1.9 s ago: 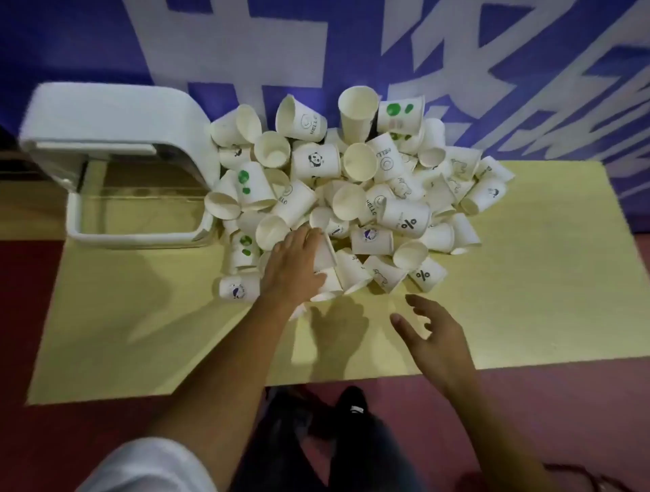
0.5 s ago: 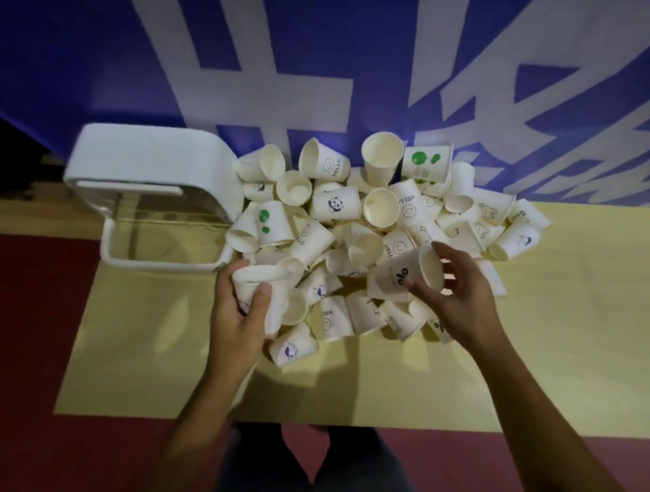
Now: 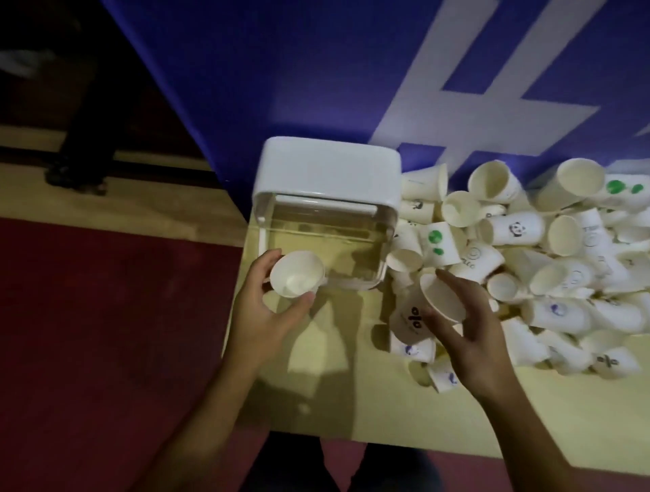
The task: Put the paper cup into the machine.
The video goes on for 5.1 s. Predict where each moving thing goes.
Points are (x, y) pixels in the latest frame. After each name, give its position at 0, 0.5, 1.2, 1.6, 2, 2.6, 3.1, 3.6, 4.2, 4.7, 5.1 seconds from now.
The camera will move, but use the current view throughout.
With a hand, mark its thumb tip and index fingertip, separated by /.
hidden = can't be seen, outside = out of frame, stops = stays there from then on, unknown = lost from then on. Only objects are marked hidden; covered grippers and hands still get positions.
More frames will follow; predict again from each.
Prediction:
white paper cup: (298, 276) (292, 241) (295, 251) hidden hidden hidden hidden hidden hidden hidden hidden
paper cup with percent sign: (427, 307) (371, 287) (354, 280) (295, 246) (288, 248) (292, 252) stops
paper cup with panda print: (512, 229) (512, 229) (512, 229) (512, 229) (512, 229) (512, 229) (512, 229) (512, 229) (527, 226) (521, 260) (465, 262)
white paper cup with dark print: (536, 271) (536, 271) (536, 271) (536, 271) (536, 271) (536, 271) (536, 271) (536, 271) (536, 271) (539, 273) (564, 279)
left hand: (312, 294)/(285, 254) (304, 259)/(285, 223) (305, 269)/(286, 227) (265, 232)/(269, 220) (267, 240)/(276, 229) (276, 251)/(286, 229) (314, 254)/(319, 230) (522, 262)/(521, 216) (537, 244)/(540, 200) (564, 285)/(514, 232) (502, 279)/(460, 234)
right hand: (425, 307)/(436, 272) (357, 302)/(384, 260) (335, 292)/(364, 257) (276, 265)/(303, 225) (272, 264)/(294, 226) (273, 265)/(295, 231) (335, 283)/(361, 255) (533, 332)/(550, 309) (563, 310)/(597, 280) (523, 293)/(557, 265) (546, 294)/(587, 272)

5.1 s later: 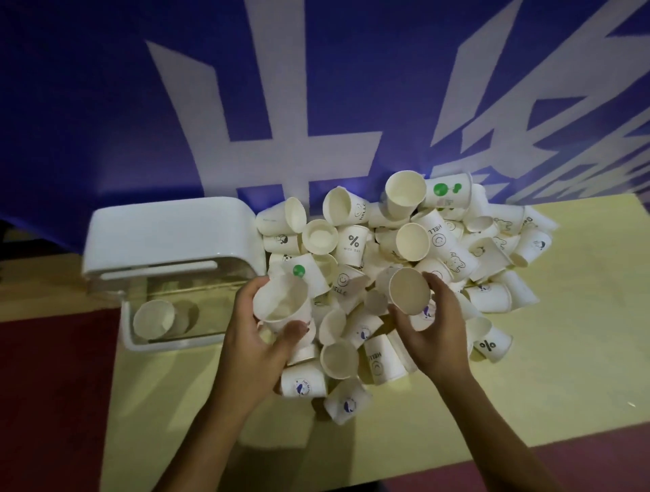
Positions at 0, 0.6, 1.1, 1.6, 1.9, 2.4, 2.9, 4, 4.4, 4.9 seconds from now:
paper cup with panda print: (284, 307) (56, 360) (101, 332) (151, 321) (153, 321) hidden hidden hidden hidden hidden
white paper cup with dark print: (404, 290) (145, 345) (155, 348) (178, 354) (161, 336) (126, 321) (152, 323) stops
white paper cup: (404, 194) (404, 194) (404, 194) (404, 194) (404, 194) (404, 194) (404, 194) (404, 194) (405, 192) (405, 232)
left hand: (309, 320)/(274, 280) (39, 366)/(43, 330) (116, 348)/(89, 311) (164, 335)/(142, 303) (164, 337)/(145, 302) (99, 320)/(115, 302) (126, 326)/(140, 306) (340, 276)/(331, 240) (436, 209)/(395, 179) (447, 248)/(405, 217)
right hand: (392, 309)/(423, 279) (122, 367)/(164, 327) (131, 368)/(170, 331) (156, 374)/(191, 336) (146, 356)/(162, 322) (105, 340)/(134, 302) (131, 342)/(166, 297) (359, 360)/(367, 339) (454, 348)/(459, 334) (473, 345)/(510, 322)

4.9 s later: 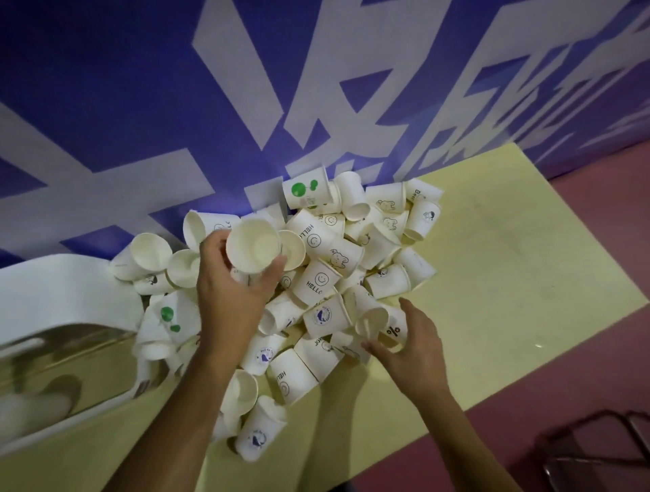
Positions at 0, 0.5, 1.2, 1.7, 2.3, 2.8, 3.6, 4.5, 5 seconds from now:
white paper cup: (253, 248) (272, 346) (107, 404) outside outside (16, 414) hidden hidden hidden
white paper cup with dark print: (367, 313) (366, 312) (235, 364) outside outside outside outside outside outside
left hand: (285, 259)/(238, 235) (301, 370)/(261, 333) (127, 433)/(77, 388) outside outside (13, 434)/outside outside outside (208, 305)/(199, 268)
right hand: (362, 342)/(400, 305) (355, 333)/(382, 305) (214, 394)/(253, 332) outside outside outside outside outside/(39, 371) (224, 343)/(259, 298)

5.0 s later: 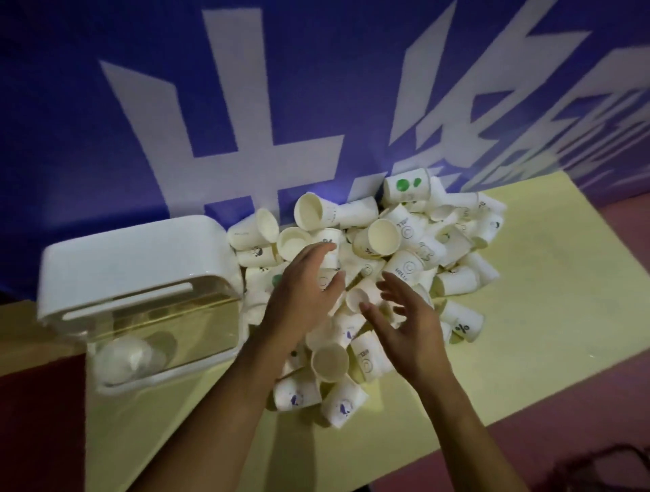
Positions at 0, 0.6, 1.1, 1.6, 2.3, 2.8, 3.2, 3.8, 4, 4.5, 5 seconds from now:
paper cup with percent sign: (379, 238) (383, 238) (360, 246) (347, 254) (155, 361) (43, 398) (93, 362) (112, 361) (85, 368) hidden hidden
paper cup with green circles: (407, 187) (407, 187) (402, 188) (405, 183) (289, 282) (137, 382) (143, 387) (137, 375) (113, 358) (97, 356) (117, 357)
left hand: (344, 270)/(334, 239) (401, 250)/(378, 210) (391, 254)/(350, 221) (378, 262)/(332, 228) (184, 378)/(150, 326) (75, 414)/(34, 373) (118, 376)/(85, 340) (136, 372)/(103, 339) (55, 370)/(62, 347) (51, 366)/(67, 342) (84, 366)/(91, 341)
right hand: (363, 302)/(383, 270) (453, 276)/(460, 254) (405, 201)/(420, 174) (406, 192)/(419, 171) (279, 299)/(296, 251) (98, 419)/(142, 349) (113, 425)/(146, 359) (107, 412)/(130, 354) (84, 396)/(102, 343) (58, 392)/(93, 337) (77, 392)/(119, 331)

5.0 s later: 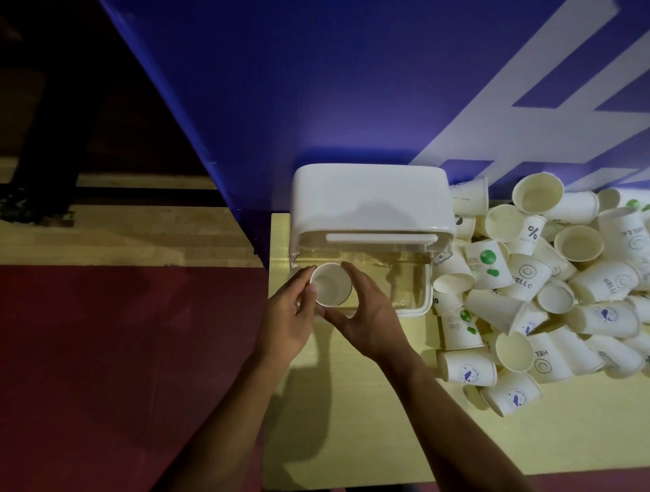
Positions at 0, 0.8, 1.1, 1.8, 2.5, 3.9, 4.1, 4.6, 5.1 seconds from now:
paper cup with HELLO smiley: (538, 195) (538, 195) (538, 195) (540, 198) (548, 202) (485, 279) (410, 302) (310, 293) (321, 285)
paper cup with HELLO smiley: (626, 235) (626, 235) (626, 235) (626, 235) (626, 235) outside (589, 283) (436, 309) (446, 320)
left hand: (313, 285)/(315, 265) (308, 286)/(306, 266) (331, 295)/(326, 270) (604, 222)/(570, 175) (634, 213)/(595, 177) (586, 307)/(528, 246) (476, 330)/(427, 269) (337, 320)/(303, 273) (339, 307)/(316, 269)
right hand: (316, 308)/(342, 263) (316, 308)/(342, 259) (395, 322)/(410, 282) outside outside outside (594, 298)/(608, 245) (430, 337)/(455, 275) (450, 351)/(463, 286)

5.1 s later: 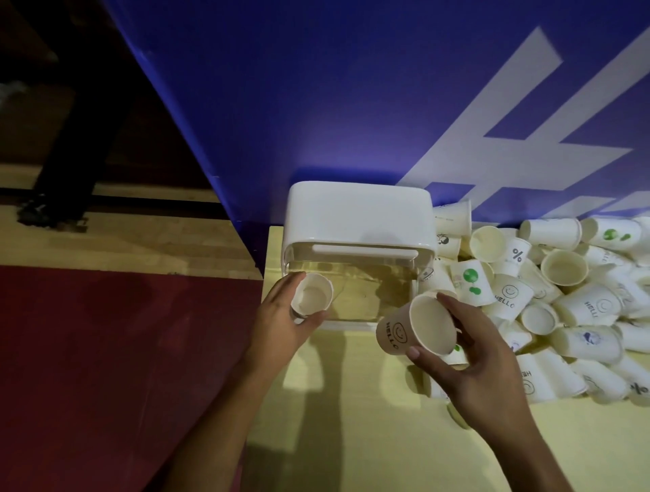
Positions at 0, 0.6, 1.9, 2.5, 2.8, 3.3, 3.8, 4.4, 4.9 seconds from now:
paper cup with HELLO smiley: (416, 328) (376, 311) (316, 294) (312, 297) stops
white paper cup: (487, 244) (487, 244) (487, 244) (487, 244) (487, 244) (500, 243) (571, 249) (573, 261) (577, 269)
left hand: (324, 315)/(305, 278) (327, 312)/(298, 280) (300, 299)/(303, 277) (388, 304)/(383, 276) (530, 281)/(521, 240) (490, 259)/(501, 225) (572, 272)/(563, 224) (586, 285)/(558, 237) (603, 293)/(551, 242)
right hand: (416, 355)/(435, 297) (362, 337)/(390, 282) (303, 316)/(322, 271) (439, 324)/(449, 299) (584, 333)/(584, 316) outside outside outside outside

